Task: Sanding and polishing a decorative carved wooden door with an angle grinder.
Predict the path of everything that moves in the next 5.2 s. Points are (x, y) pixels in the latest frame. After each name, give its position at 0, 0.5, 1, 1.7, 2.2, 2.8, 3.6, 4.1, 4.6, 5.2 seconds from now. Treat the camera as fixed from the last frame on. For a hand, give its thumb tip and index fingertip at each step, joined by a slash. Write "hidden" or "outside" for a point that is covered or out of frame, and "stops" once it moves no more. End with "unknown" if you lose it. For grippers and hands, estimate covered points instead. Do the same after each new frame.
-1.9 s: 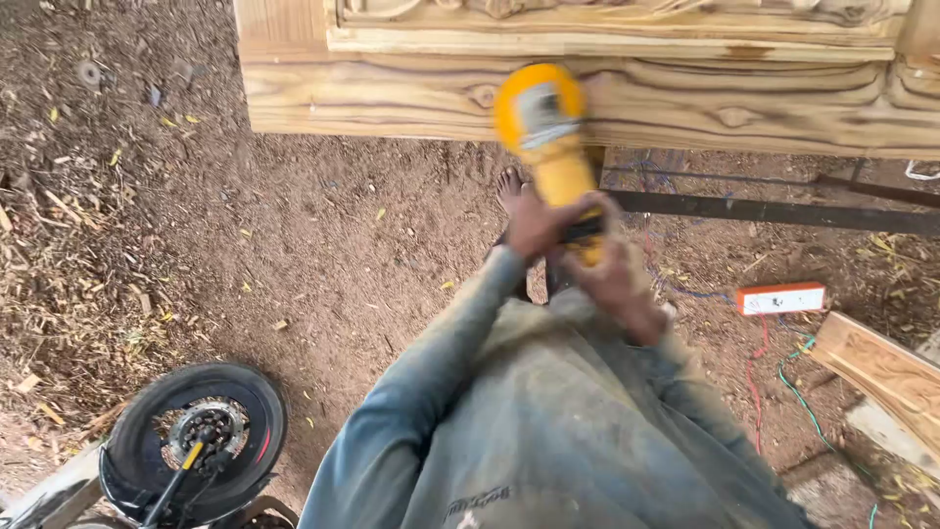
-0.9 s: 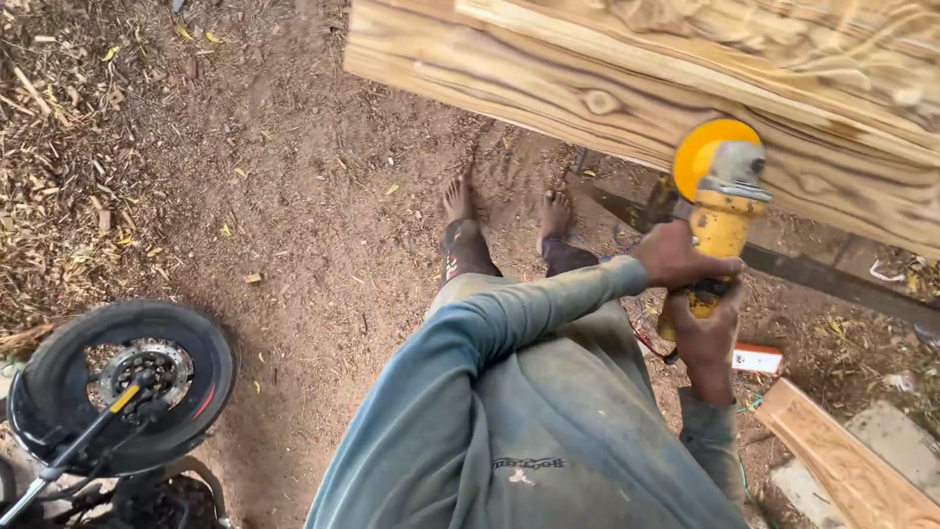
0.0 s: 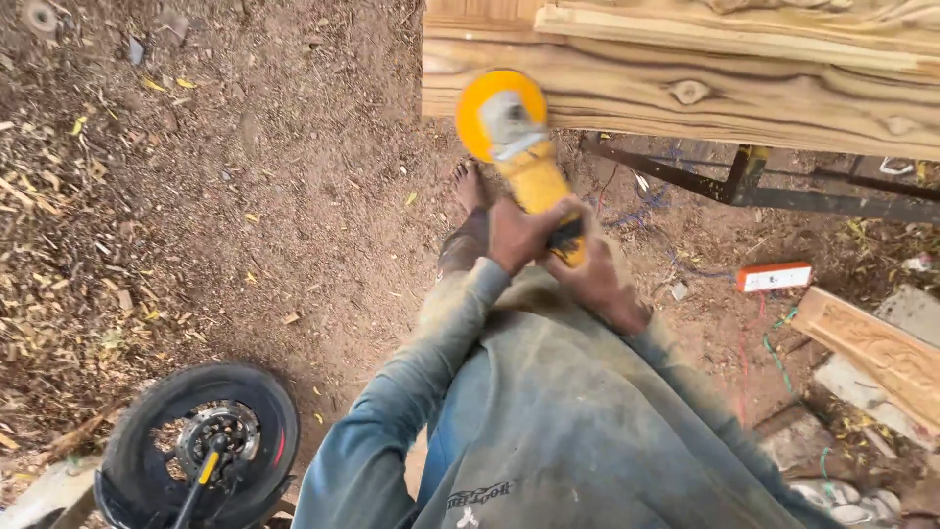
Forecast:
yellow angle grinder: (526, 165) (492, 129) (624, 187) (613, 186) (548, 137) (427, 94) outside outside (414, 22) outside
left hand: (570, 203)/(557, 191) (535, 159)/(529, 160) (651, 231)/(612, 230) (645, 238)/(603, 215) (590, 180)/(574, 176) (445, 143)/(439, 126) (395, 22)/(409, 32) outside (359, 24)/(371, 44) outside
right hand: (546, 255)/(570, 205) (513, 217)/(543, 162) (600, 265)/(631, 236) (598, 273)/(625, 244) (556, 227)/(578, 193) (396, 179)/(450, 146) outside/(382, 24) outside outside/(342, 13) outside

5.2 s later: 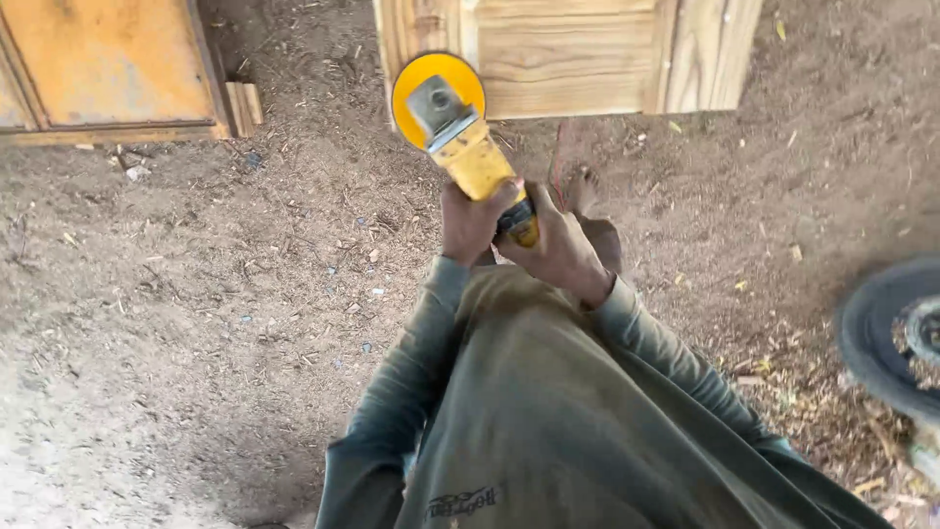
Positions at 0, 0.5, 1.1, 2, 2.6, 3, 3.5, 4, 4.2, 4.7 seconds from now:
yellow angle grinder: (467, 151) (716, 164) (505, 172) (477, 177) (686, 115) (514, 109) (632, 91) (665, 115) (554, 117) (421, 178)
left hand: (516, 187)/(511, 179) (728, 214)/(716, 199) (550, 210)/(546, 198) (524, 218)/(524, 208) (715, 175)/(697, 158) (577, 130)/(570, 123) (696, 113)/(688, 114) (718, 159)/(699, 153) (608, 158)/(601, 145) (464, 214)/(462, 206)
right hand: (500, 241)/(521, 182) (663, 243)/(694, 215) (532, 262)/(557, 203) (508, 267)/(530, 210) (659, 204)/(685, 179) (567, 195)/(576, 124) (679, 183)/(698, 118) (674, 210)/(699, 171) (574, 216)/(600, 168) (445, 261)/(476, 198)

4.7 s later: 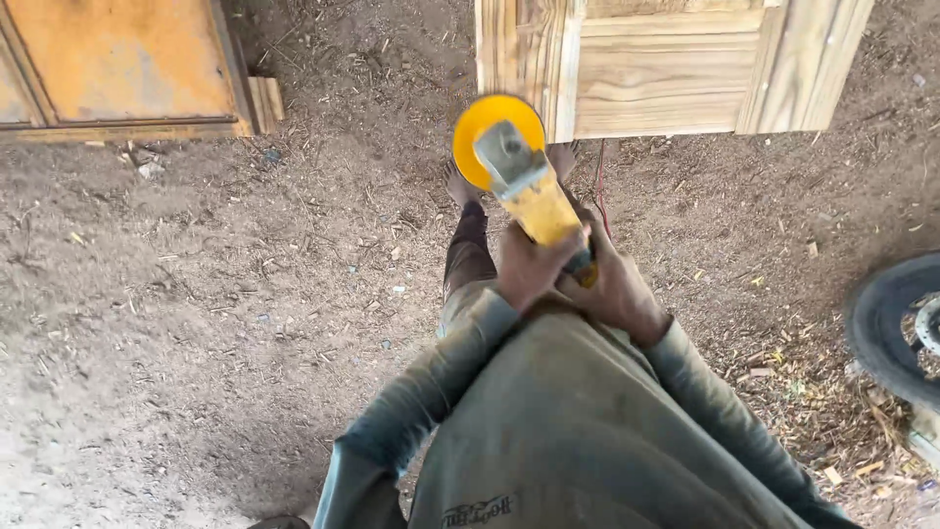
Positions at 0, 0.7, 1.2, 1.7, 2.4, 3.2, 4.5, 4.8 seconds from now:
yellow angle grinder: (529, 193) (530, 226) (610, 156) (527, 219) (517, 218) (555, 137) (584, 113) (573, 232)
left hand: (578, 231)/(572, 221) (581, 262)/(572, 243) (640, 211)/(628, 187) (573, 263)/(564, 248) (556, 266)/(552, 248) (601, 182)/(593, 173) (642, 131)/(624, 132) (629, 241)/(610, 224)
right hand: (555, 278)/(582, 212) (562, 302)/(598, 230) (591, 241)/(621, 215) (542, 309)/(572, 261) (525, 309)/(555, 255) (567, 236)/(597, 186) (641, 201)/(650, 140) (641, 294)/(631, 226)

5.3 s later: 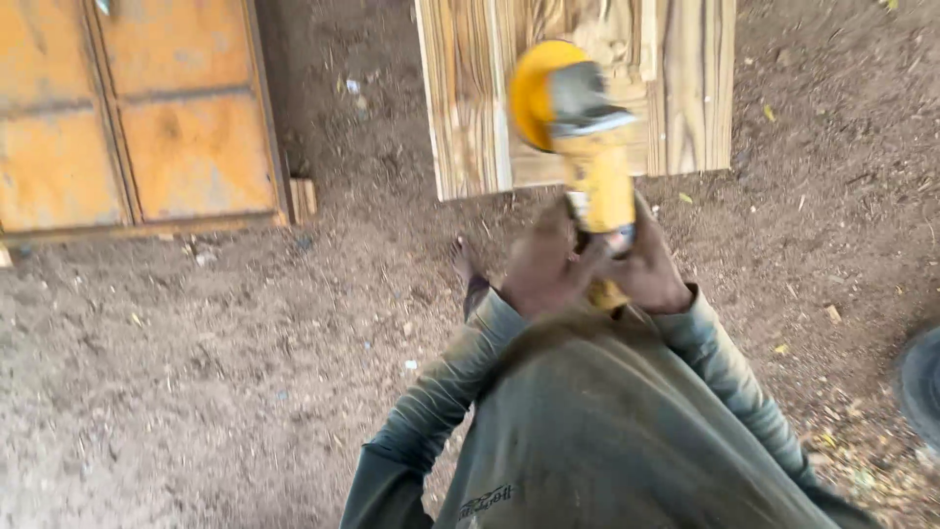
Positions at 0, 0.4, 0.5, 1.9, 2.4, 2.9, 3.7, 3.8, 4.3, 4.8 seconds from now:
yellow angle grinder: (592, 162) (706, 204) (718, 212) outside (882, 291) (613, 331) (351, 292) (344, 272) outside outside
left hand: (610, 243)/(577, 192) (642, 342)/(648, 239) (641, 345)/(658, 249) (441, 114)/(406, 113) (508, 76)/(490, 87) (446, 135)/(443, 165) (219, 294)/(254, 291) (220, 270)/(252, 263) outside outside
right hand: (585, 264)/(602, 187) (664, 276)/(662, 244) (670, 282)/(670, 250) outside (808, 339)/(876, 311) (530, 341)/(583, 334) (323, 329)/(352, 298) (316, 302)/(342, 274) outside outside

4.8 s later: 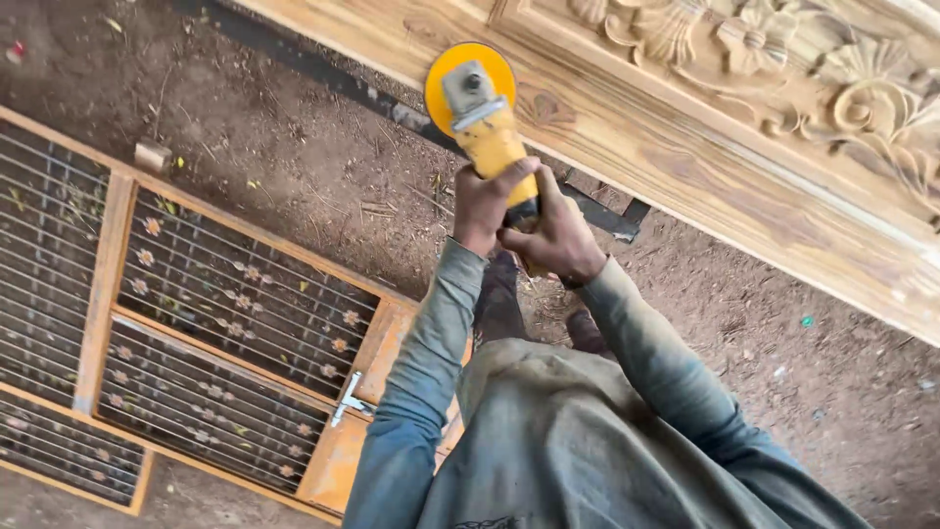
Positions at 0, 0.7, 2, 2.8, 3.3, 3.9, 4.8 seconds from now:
yellow angle grinder: (489, 140) (622, 188) (802, 293) (558, 181) (769, 299) (932, 381) (925, 380)
left hand: (530, 163)/(527, 157) (656, 211)/(649, 203) (817, 331)/(780, 315) (587, 212)/(579, 208) (786, 337)/(766, 327) (935, 417)/(893, 387) (918, 420)/(897, 404)
right hand: (507, 233)/(528, 172) (622, 274)/(649, 216) (764, 359)/(800, 329) (556, 269)/(596, 212) (742, 370)/(784, 337) (879, 426)/(914, 415) (858, 424)/(901, 415)

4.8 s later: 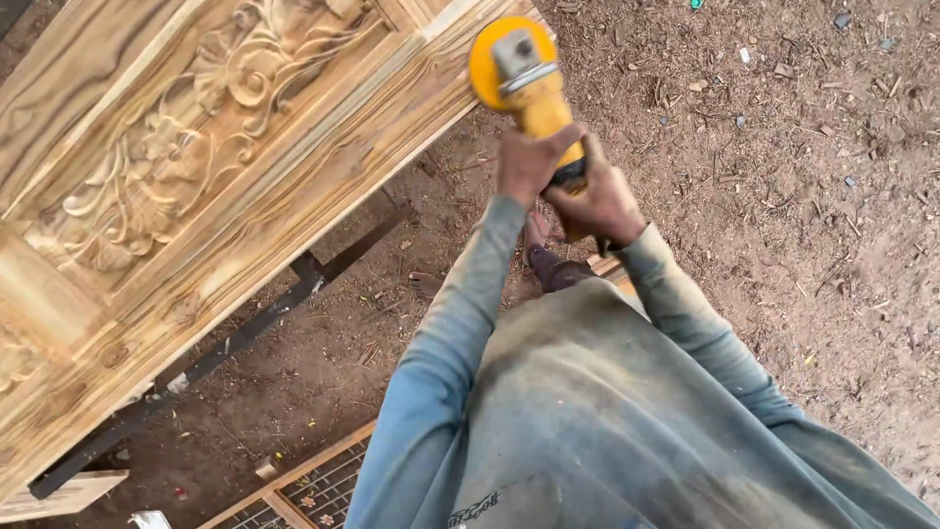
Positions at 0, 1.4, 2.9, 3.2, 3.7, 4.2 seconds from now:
yellow angle grinder: (536, 103) (328, 272) (323, 267) (344, 238) (125, 406) (215, 364)
left hand: (577, 127)/(570, 127) (356, 292)/(361, 282) (348, 290)/(361, 275) (376, 252)/(383, 245) (147, 404)/(162, 391) (229, 391)/(240, 370)
right hand: (546, 192)/(575, 134) (364, 339)/(376, 284) (339, 335)/(354, 298) (352, 312)/(363, 273) (173, 444)/(175, 393) (251, 421)/(266, 378)

